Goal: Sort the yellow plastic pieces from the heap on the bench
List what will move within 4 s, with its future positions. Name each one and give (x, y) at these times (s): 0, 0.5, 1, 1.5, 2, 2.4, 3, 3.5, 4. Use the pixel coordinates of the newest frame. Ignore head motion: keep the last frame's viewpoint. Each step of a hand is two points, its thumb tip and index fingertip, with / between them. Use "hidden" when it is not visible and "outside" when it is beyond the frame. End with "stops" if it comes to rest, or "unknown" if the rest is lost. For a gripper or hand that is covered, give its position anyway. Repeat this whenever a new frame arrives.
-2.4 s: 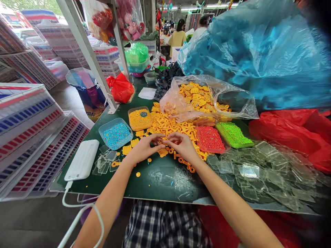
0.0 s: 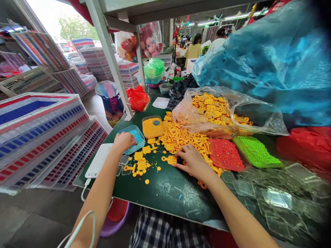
left hand: (136, 142)/(134, 143) (177, 154)/(174, 155) (176, 156)/(176, 157) (158, 130)/(157, 132) (153, 128)/(150, 129) (177, 154)/(175, 156) (177, 161)/(178, 160) (177, 161)/(177, 160) (155, 125)/(154, 127)

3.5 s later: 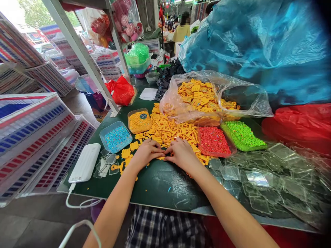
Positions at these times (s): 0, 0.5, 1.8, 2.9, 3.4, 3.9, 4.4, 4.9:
left hand: (165, 154)/(165, 154) (139, 120)/(139, 123) (159, 144)/(158, 144) (161, 152)/(161, 153) (159, 149)/(159, 151) (160, 151)/(161, 152) (155, 151)/(153, 154) (158, 154)/(156, 155)
right hand: (164, 158)/(163, 154) (164, 158)/(164, 154) (215, 146)/(212, 145) (167, 153)/(169, 154) (159, 156)/(161, 159) (161, 154)/(161, 158) (168, 144)/(172, 150) (166, 147)/(171, 152)

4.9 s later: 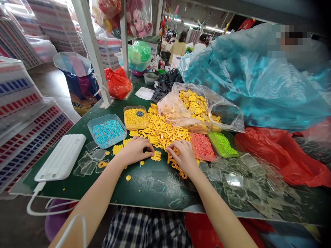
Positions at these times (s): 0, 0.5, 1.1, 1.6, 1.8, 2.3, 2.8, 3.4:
left hand: (155, 153)/(152, 154) (156, 153)/(153, 155) (163, 153)/(159, 154) (161, 150)/(157, 150) (158, 149)/(155, 150) (156, 149)/(154, 151) (157, 151)/(156, 152) (157, 152)/(156, 153)
right hand: (166, 146)/(169, 152) (197, 137)/(199, 141) (240, 141)/(236, 139) (227, 143)/(228, 139) (227, 148)/(228, 144) (230, 142)/(229, 144) (157, 160)/(157, 160) (157, 161)/(156, 159)

